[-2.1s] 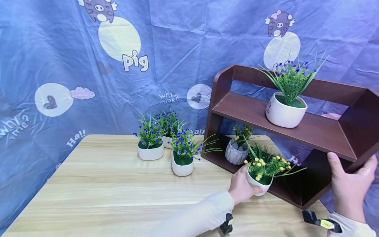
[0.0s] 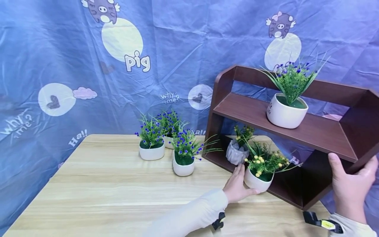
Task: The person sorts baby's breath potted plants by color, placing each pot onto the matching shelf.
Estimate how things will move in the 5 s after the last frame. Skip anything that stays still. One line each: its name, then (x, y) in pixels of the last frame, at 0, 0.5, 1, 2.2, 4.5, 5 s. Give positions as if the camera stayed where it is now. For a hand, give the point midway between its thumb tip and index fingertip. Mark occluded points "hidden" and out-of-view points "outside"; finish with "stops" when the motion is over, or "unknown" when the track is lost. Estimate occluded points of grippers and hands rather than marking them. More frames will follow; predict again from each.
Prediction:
yellow-flowered plant in smooth white pot: (261, 174) (261, 174) (262, 174) (276, 168) stops
left hand: (256, 178) (261, 190) (266, 194) (282, 189) (216, 178) (184, 180)

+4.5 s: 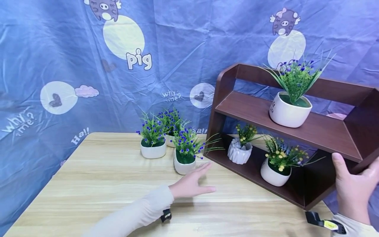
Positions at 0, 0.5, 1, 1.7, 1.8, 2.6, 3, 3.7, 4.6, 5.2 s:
blue-flowered plant in white pot: (153, 140) (153, 140) (153, 140) (153, 141) (153, 141) (153, 141) (152, 141) (141, 141) (158, 125) (197, 114)
left hand: (217, 177) (185, 179) (150, 158) (145, 145) (145, 145) (147, 146) (147, 146) (134, 148) (152, 133) (188, 120)

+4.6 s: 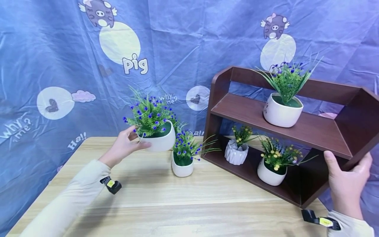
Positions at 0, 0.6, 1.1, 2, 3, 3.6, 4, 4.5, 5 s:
blue-flowered plant in white pot: (155, 128) (193, 116) (221, 105) (237, 96) (240, 93) (240, 94) (242, 94) (246, 95) (252, 95)
left hand: (149, 135) (185, 121) (214, 112) (234, 102) (234, 99) (232, 104) (236, 105) (242, 106) (247, 109)

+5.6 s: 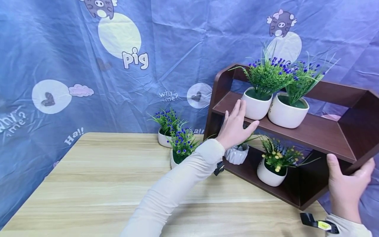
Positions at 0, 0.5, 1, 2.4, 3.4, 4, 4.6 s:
blue-flowered plant in white pot: (259, 93) (260, 93) (261, 92) (263, 93) (291, 99) (303, 103) (302, 103)
blue-flowered plant in white pot: (291, 99) (292, 99) (292, 99) (295, 100) (328, 107) (341, 110) (341, 110)
left hand: (257, 109) (262, 112) (261, 110) (258, 103) (287, 114) (298, 122) (293, 119)

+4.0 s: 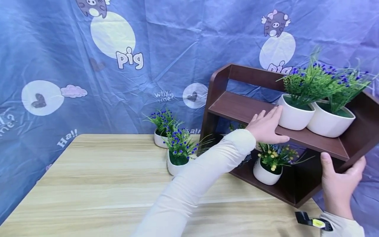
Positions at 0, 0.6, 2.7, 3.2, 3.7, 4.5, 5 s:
left hand: (293, 121) (288, 119) (156, 142) (162, 157) (172, 162) (176, 160) (176, 161)

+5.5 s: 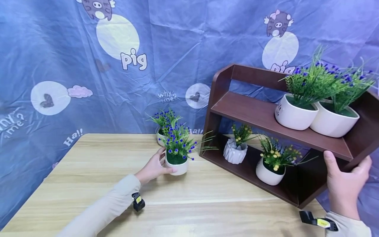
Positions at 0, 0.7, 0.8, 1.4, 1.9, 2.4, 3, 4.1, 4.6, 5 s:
blue-flowered plant in white pot: (176, 154) (185, 127) (190, 123) (220, 107) (242, 100) (255, 102) (257, 98) (262, 95) (265, 95) (267, 95)
left hand: (174, 158) (180, 131) (184, 127) (213, 110) (237, 100) (251, 102) (252, 101) (256, 104) (259, 105) (260, 106)

